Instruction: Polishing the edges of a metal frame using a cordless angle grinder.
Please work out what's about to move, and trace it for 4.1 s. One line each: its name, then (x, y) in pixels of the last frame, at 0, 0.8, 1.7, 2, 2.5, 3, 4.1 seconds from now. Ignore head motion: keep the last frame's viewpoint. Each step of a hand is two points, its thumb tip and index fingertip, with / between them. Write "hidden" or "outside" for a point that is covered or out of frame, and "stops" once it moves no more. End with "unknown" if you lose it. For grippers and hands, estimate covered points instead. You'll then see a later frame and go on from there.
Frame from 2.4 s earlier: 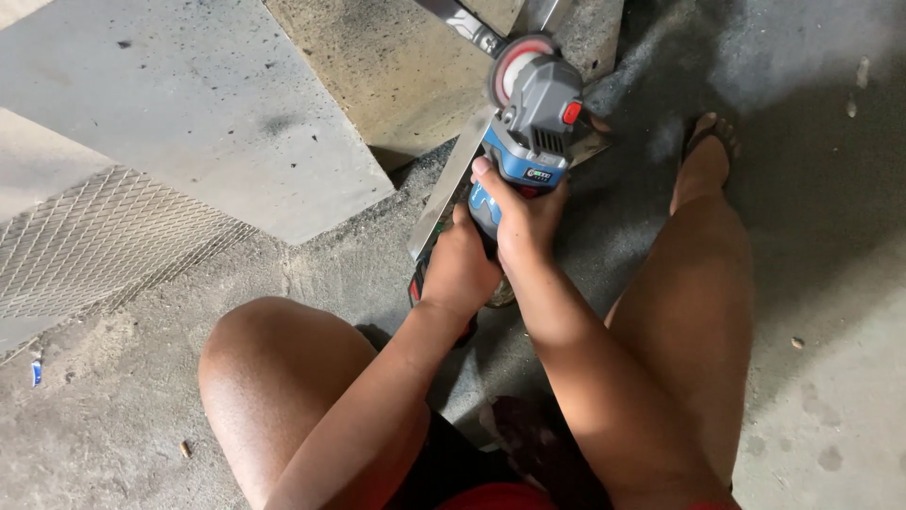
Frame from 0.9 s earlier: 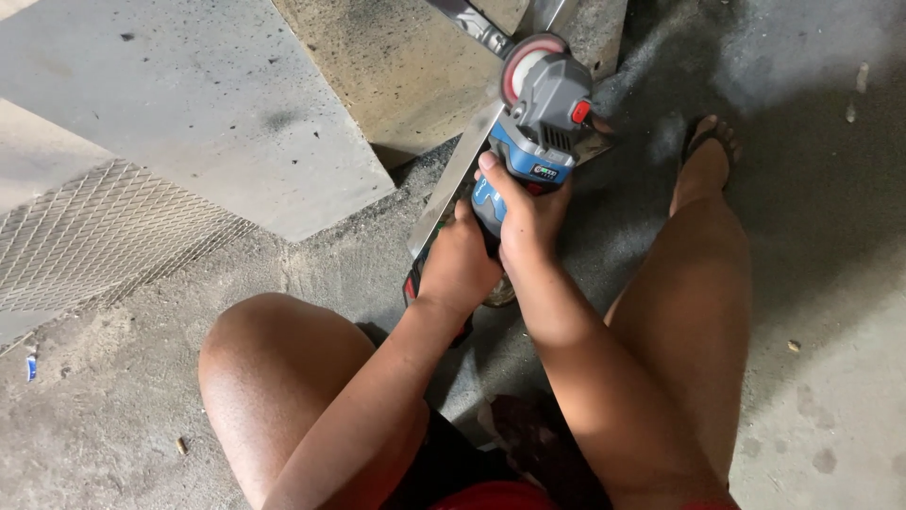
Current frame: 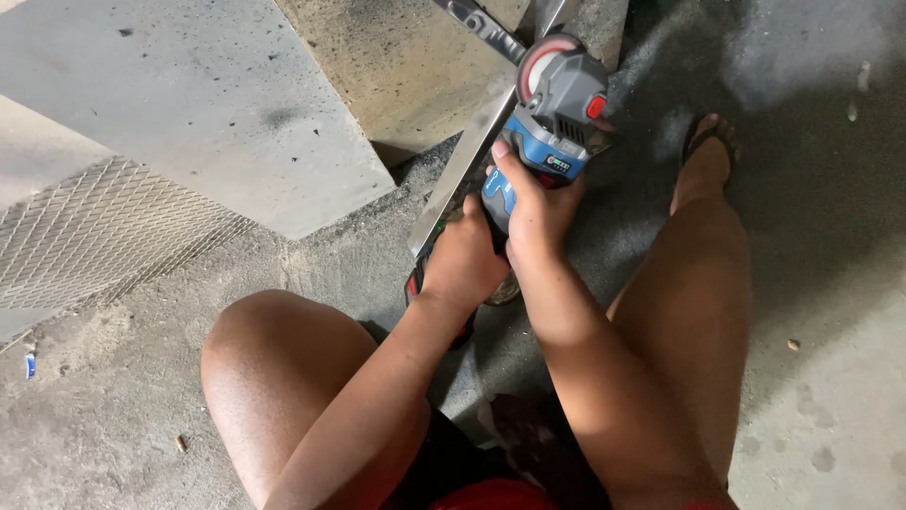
blue and gray cordless angle grinder: (511, 184) (511, 186) (504, 176) (488, 169) (486, 169) (476, 164) (459, 173)
left hand: (506, 241)/(472, 198) (503, 243)/(471, 204) (500, 242)/(469, 201) (492, 238)/(454, 193) (491, 239)/(451, 191) (489, 233)/(437, 185) (487, 236)/(428, 194)
right hand: (496, 141)/(541, 137) (498, 150)/(538, 143) (477, 131)/(532, 122) (440, 133)/(510, 112) (437, 133)/(506, 110) (407, 139)/(474, 98) (390, 158)/(460, 107)

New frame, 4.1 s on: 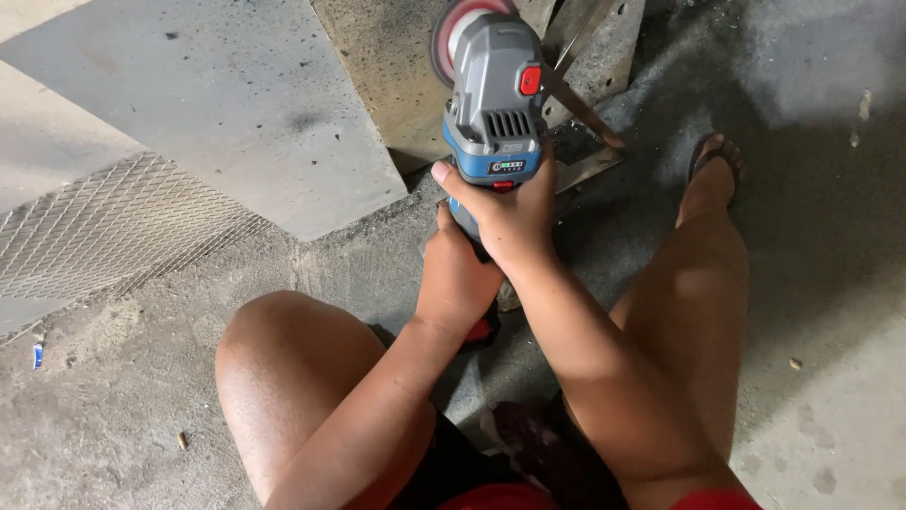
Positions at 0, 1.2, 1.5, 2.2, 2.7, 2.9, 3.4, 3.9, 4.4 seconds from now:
blue and gray cordless angle grinder: (483, 184) (515, 193) (500, 176) (519, 185) (583, 206) (592, 204) (606, 192) stops
left hand: (505, 245)/(448, 204) (525, 264)/(490, 224) (521, 243)/(475, 204) (533, 260)/(493, 220) (569, 304)/(543, 219) (582, 315)/(554, 218) (601, 296)/(586, 207) (603, 296)/(598, 238) (608, 292)/(606, 236)
right hand: (423, 167)/(490, 124) (462, 170)/(514, 136) (439, 154)/(503, 108) (462, 148)/(520, 120) (597, 133)/(580, 143) (610, 125)/(580, 134) (637, 80)/(583, 94) (626, 73)/(577, 95) (622, 64)/(574, 92)

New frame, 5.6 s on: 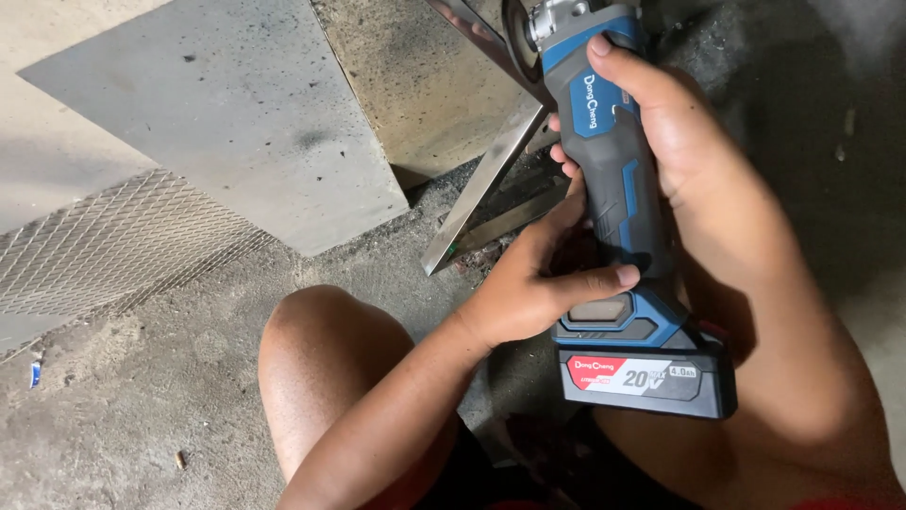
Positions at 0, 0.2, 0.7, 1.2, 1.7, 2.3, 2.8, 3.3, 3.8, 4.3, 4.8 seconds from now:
blue and gray cordless angle grinder: (612, 170) (606, 151) (611, 140) (587, 147) (580, 191) (569, 144) (571, 121) (605, 147) (615, 177) (624, 214) (573, 228)
left hand: (624, 280)/(625, 212) (625, 265)/(624, 181) (632, 273)/(616, 163) (611, 281)/(580, 151) (595, 313)/(562, 192) (601, 294)/(592, 161) (634, 240)/(614, 120) (657, 236)/(642, 171) (650, 259)/(630, 190) (637, 302)/(606, 245) (589, 292)/(546, 246)
right hand: (602, 48)/(565, 80) (581, 34)/(555, 75) outside/(535, 46) (579, 2)/(531, 79) (571, 66)/(539, 94) outside outside/(464, 18) (553, 23)/(545, 37) (574, 73)/(591, 57) (635, 163)/(656, 138) (553, 184)/(589, 177)

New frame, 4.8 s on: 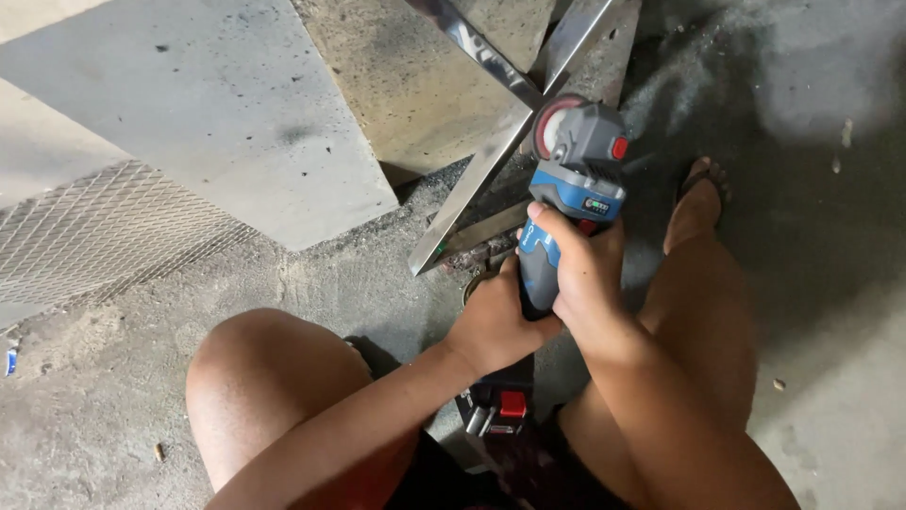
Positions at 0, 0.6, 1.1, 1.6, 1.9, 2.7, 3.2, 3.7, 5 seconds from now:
blue and gray cordless angle grinder: (546, 248) (535, 239) (531, 236) (533, 237) (532, 235) (532, 233) (528, 227) (527, 225) (537, 206)
left hand: (563, 317)/(521, 263) (541, 310)/(500, 259) (541, 307)/(497, 255) (536, 307)/(495, 254) (540, 303)/(497, 252) (547, 297)/(501, 251) (546, 291)/(499, 248) (546, 289)/(497, 243) (571, 274)/(531, 233)
right hand: (523, 202)/(564, 193) (523, 189)/(550, 180) (514, 189)/(548, 174) (521, 191)/(554, 177) (515, 189)/(552, 172) (515, 186)/(552, 164) (508, 182)/(544, 157) (506, 179)/(545, 154) (486, 158)/(566, 134)

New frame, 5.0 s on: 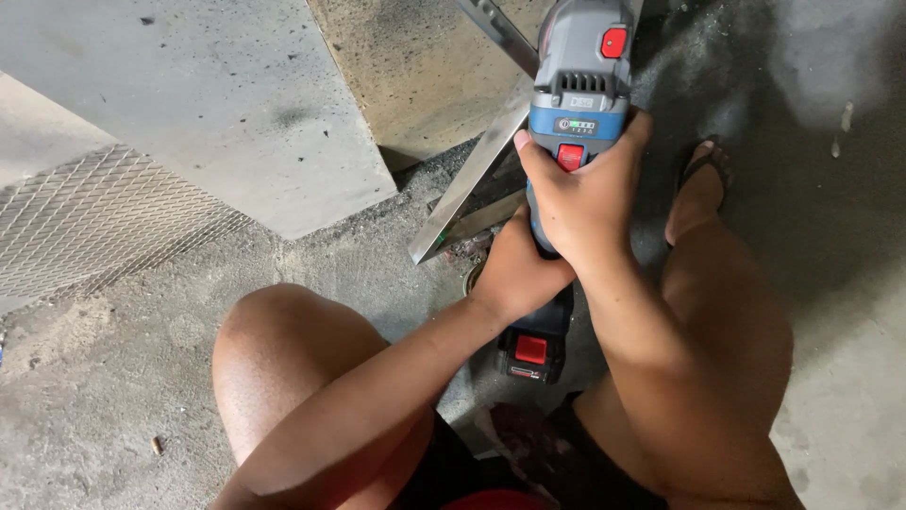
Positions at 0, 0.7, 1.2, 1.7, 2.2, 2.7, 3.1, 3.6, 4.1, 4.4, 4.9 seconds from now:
blue and gray cordless angle grinder: (561, 187) (561, 187) (570, 182) (551, 214) (541, 215) (535, 218) (538, 219) (527, 221) stops
left hand: (591, 254)/(550, 217) (610, 236)/(570, 202) (585, 253)/(549, 205) (533, 287)/(507, 228) (528, 285)/(501, 232) (523, 286)/(497, 238) (521, 286)/(494, 238) (520, 283)/(491, 239) (515, 282)/(488, 237) (516, 280)/(489, 235) (520, 276)/(488, 237)
right hand: (515, 137)/(594, 116) (528, 153)/(611, 109) (536, 137)/(593, 107) (543, 158)/(579, 155) (533, 161)/(572, 154) (528, 165)/(567, 155) (527, 170)/(573, 159) (522, 172)/(543, 170) (520, 173)/(543, 171) (515, 172)/(542, 168) (513, 171)/(546, 166)

